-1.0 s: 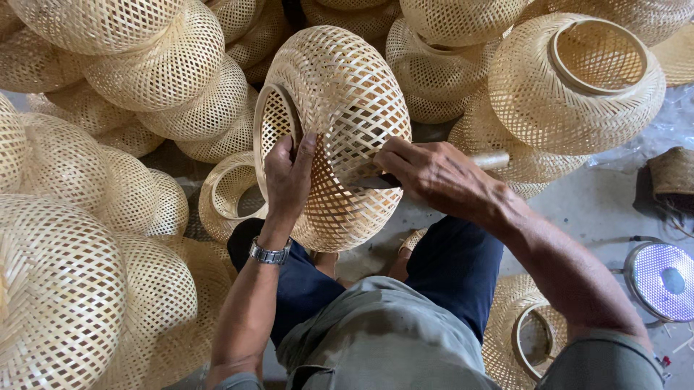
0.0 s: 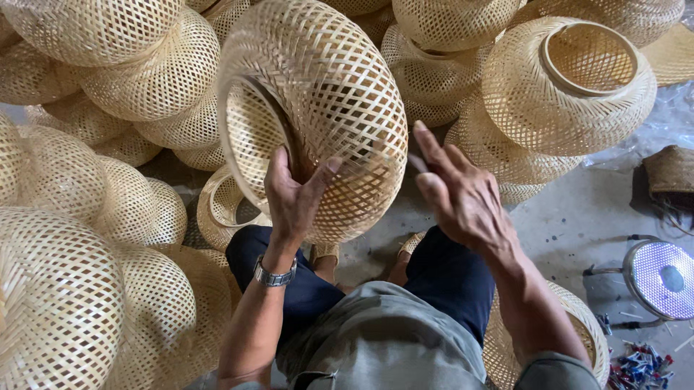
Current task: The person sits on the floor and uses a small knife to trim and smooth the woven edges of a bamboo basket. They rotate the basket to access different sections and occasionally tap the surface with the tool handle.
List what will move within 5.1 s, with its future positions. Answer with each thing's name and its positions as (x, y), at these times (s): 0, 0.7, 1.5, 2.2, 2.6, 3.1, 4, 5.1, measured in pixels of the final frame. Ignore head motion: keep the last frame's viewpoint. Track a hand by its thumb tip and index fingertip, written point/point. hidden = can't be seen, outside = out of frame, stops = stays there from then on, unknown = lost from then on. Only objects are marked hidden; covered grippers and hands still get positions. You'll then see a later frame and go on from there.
round woven bamboo basket: (312, 119) (305, 115) (293, 110) (305, 115) (317, 128) (284, 109) (278, 109) (287, 108)
small knife with wooden handle: (425, 170) (460, 184) (420, 179) hidden hidden (411, 180) (438, 237) (445, 196)
left hand: (332, 164)/(309, 152) (340, 173)/(310, 161) (330, 182)/(298, 170) (334, 181)/(302, 170) (329, 182)/(309, 171) (330, 179)/(296, 168) (338, 194)/(302, 161) (331, 172)/(302, 162)
right hand: (423, 177)/(427, 125) (391, 181)/(369, 145) (396, 183)/(404, 124) (403, 173)/(390, 143) (471, 131)/(474, 99) (394, 189)/(398, 135) (358, 221)/(337, 198) (376, 190)/(369, 140)

